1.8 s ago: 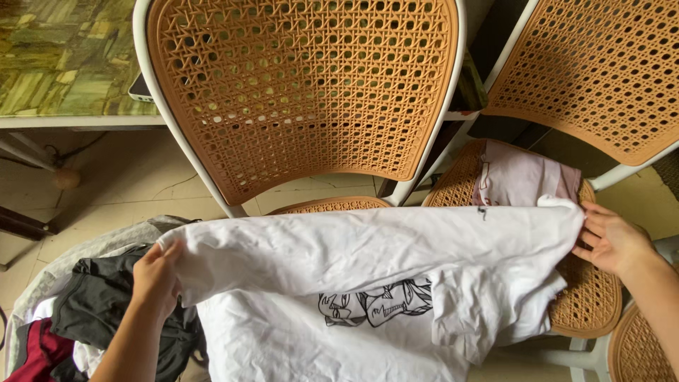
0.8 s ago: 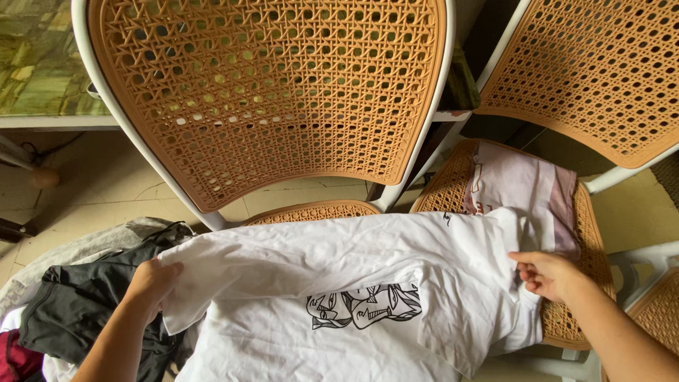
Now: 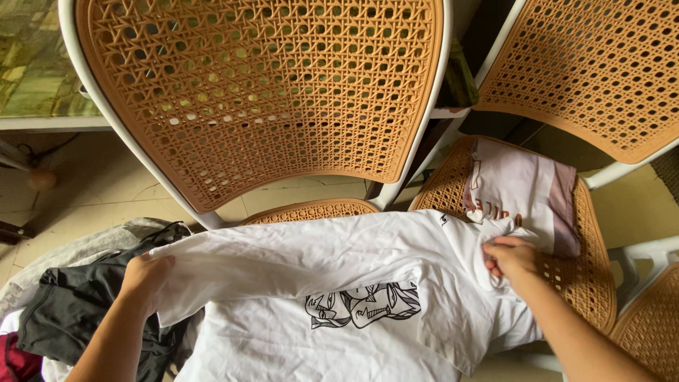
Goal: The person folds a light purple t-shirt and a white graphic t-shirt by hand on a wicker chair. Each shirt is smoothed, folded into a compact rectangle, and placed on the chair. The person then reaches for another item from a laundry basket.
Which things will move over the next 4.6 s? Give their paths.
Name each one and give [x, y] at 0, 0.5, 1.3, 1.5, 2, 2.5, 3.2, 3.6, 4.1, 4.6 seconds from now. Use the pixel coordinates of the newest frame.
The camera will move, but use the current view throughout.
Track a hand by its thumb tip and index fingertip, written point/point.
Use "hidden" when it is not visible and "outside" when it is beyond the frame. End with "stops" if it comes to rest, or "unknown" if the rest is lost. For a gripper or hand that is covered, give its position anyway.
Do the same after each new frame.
white graphic t-shirt: [350, 286] [347, 286] [350, 286] [354, 281] [367, 286] [350, 283] [358, 283] [363, 284] [356, 286] [353, 289]
left hand: [170, 256]/[174, 258] [165, 257]/[169, 260] [134, 239]/[144, 235] [126, 227]/[129, 230] [194, 272]/[173, 264] [196, 318]/[185, 333] [211, 284]/[212, 261] [223, 274]/[223, 266] [215, 289]/[222, 267] [221, 311]/[204, 316]
right hand: [486, 244]/[494, 242] [499, 256]/[508, 263] [585, 208]/[588, 213] [605, 197]/[612, 206] [574, 230]/[576, 234] [520, 295]/[526, 314] [528, 286]/[534, 295] [527, 193]/[526, 202] [516, 236]/[512, 239] [515, 300]/[524, 299]

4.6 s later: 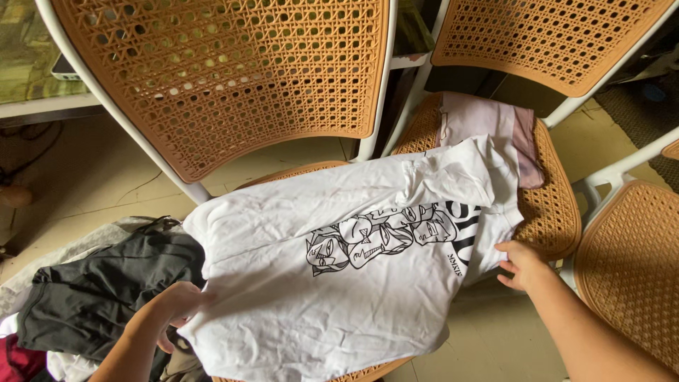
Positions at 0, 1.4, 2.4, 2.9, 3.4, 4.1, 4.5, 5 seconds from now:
white graphic t-shirt: [345, 260] [360, 228] [369, 241] [367, 228] [369, 233] [372, 238] stops
left hand: [219, 293]/[204, 301] [199, 313]/[189, 311] [162, 290]/[172, 297] [160, 245]/[147, 237] [151, 266]/[166, 274] [190, 270]/[190, 264] [171, 247]/[161, 239] [194, 274]/[201, 277]
right hand: [495, 248]/[503, 246] [502, 245]/[516, 236] [572, 226]/[568, 238] [546, 159]/[537, 161] [566, 172]/[554, 170] [536, 192]/[530, 189] [547, 178]/[542, 175] [525, 216]/[534, 217]

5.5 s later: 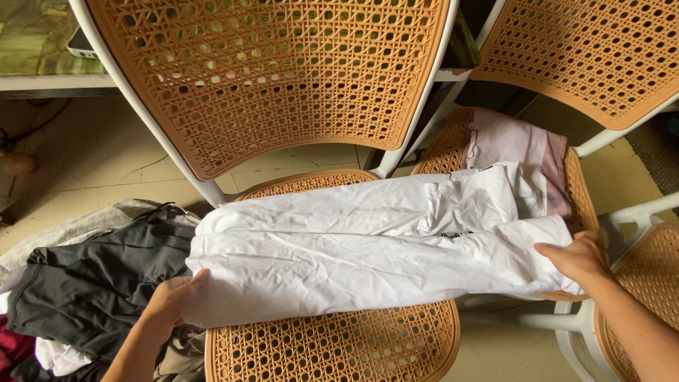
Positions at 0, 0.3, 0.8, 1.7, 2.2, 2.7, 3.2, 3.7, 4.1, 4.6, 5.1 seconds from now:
white graphic t-shirt: [380, 247] [380, 246] [392, 241] [390, 245] [389, 256] [388, 256] [380, 254] [362, 250] stops
left hand: [205, 269]/[206, 281] [199, 272]/[199, 277] [202, 278]/[205, 277] [203, 290]/[204, 295] [210, 264]/[215, 278] [180, 264]/[178, 266] [250, 223]/[245, 194] [405, 251]/[421, 243] [431, 240]/[432, 225] [426, 241]/[426, 236] [430, 257]/[438, 238]
right hand: [536, 246]/[579, 235] [472, 237]/[474, 224] [433, 240]/[441, 237] [428, 233]/[432, 232] [420, 244]/[419, 230] [426, 242]/[426, 237] [534, 218]/[543, 207] [560, 250]/[561, 249] [535, 278]/[544, 269] [555, 241]/[555, 238] [540, 284]/[540, 257]

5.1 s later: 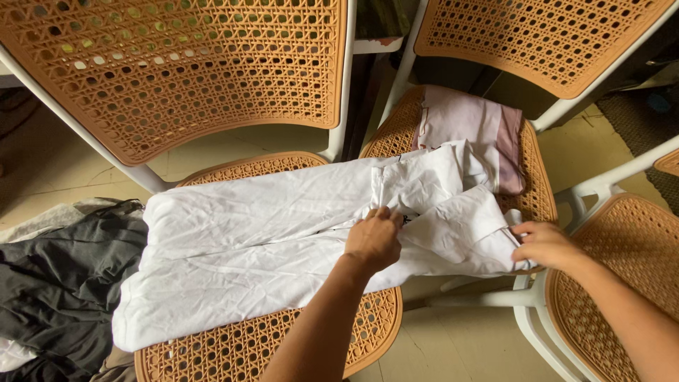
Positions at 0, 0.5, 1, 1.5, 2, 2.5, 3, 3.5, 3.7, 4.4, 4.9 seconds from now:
white graphic t-shirt: [324, 237] [320, 241] [323, 241] [320, 253] [324, 253] [322, 252] [324, 254] [323, 254] [323, 250] [352, 239] [342, 236]
left hand: [388, 238]/[398, 218] [402, 243]/[408, 234] [393, 236]/[394, 234] [418, 224]/[423, 217] [427, 216]/[419, 208] [434, 241]/[438, 215] [429, 228]/[435, 218] [420, 218]/[440, 193] [415, 214]/[421, 197] [176, 268]/[178, 289] [182, 257]/[191, 267]
right hand: [511, 259]/[512, 232] [488, 212]/[493, 190] [493, 228]/[503, 202] [487, 243]/[492, 224] [475, 220]/[492, 196] [499, 210]/[488, 191] [472, 188]/[468, 190] [494, 185]/[497, 182] [449, 215]/[449, 203] [414, 233]/[430, 228] [289, 253]/[291, 241]

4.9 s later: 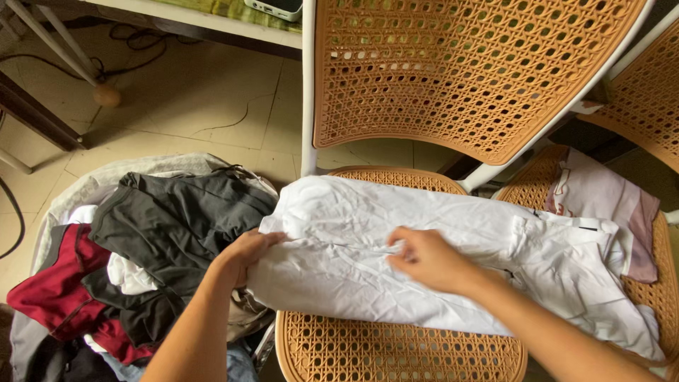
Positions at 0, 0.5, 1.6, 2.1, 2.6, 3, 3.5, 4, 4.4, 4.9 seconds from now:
white graphic t-shirt: [446, 262] [450, 265] [476, 268] [483, 271] [473, 263] [461, 259] [389, 278] [368, 278] stops
left hand: [283, 232]/[282, 243] [277, 209]/[279, 241] [487, 246]/[482, 230] [471, 234]/[471, 213] [366, 205]/[363, 211] [356, 206]/[352, 205] [274, 217]/[270, 211] [328, 228]/[328, 202] [325, 234]/[321, 209] [323, 235]/[320, 210]
right hand: [392, 262]/[391, 250] [288, 284]/[289, 275] [482, 321]/[479, 302] [492, 321]/[500, 302] [374, 332]/[384, 289] [363, 313]/[365, 306] [288, 324]/[285, 316] [486, 318]/[493, 310] [495, 326]/[492, 318] [479, 310]/[484, 302]

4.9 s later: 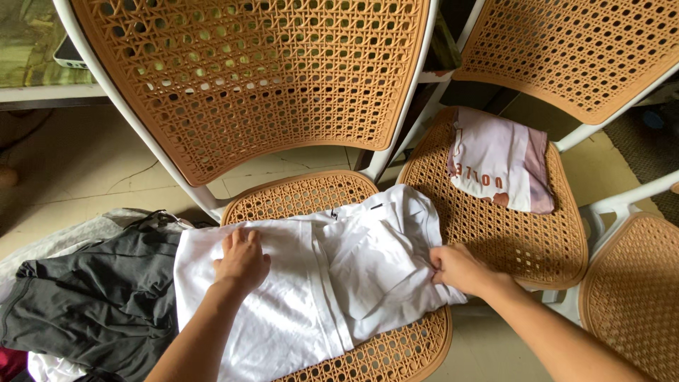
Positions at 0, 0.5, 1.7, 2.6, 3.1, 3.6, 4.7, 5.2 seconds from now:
white graphic t-shirt: [318, 283] [316, 286] [342, 265] [271, 279] [318, 265] [319, 266] [322, 243] [327, 253]
left hand: [264, 257]/[256, 231] [408, 260]/[428, 258] [233, 236]/[235, 242] [171, 228]/[166, 230] [339, 196]/[314, 194] [294, 206]/[280, 193] [345, 254]/[344, 261] [284, 271]/[270, 283]
right hand: [435, 279]/[438, 269] [469, 296]/[450, 283] outside/[232, 312] outside [383, 303]/[395, 299] [391, 288]/[381, 247] [352, 302]/[355, 276] [377, 245]/[389, 243]

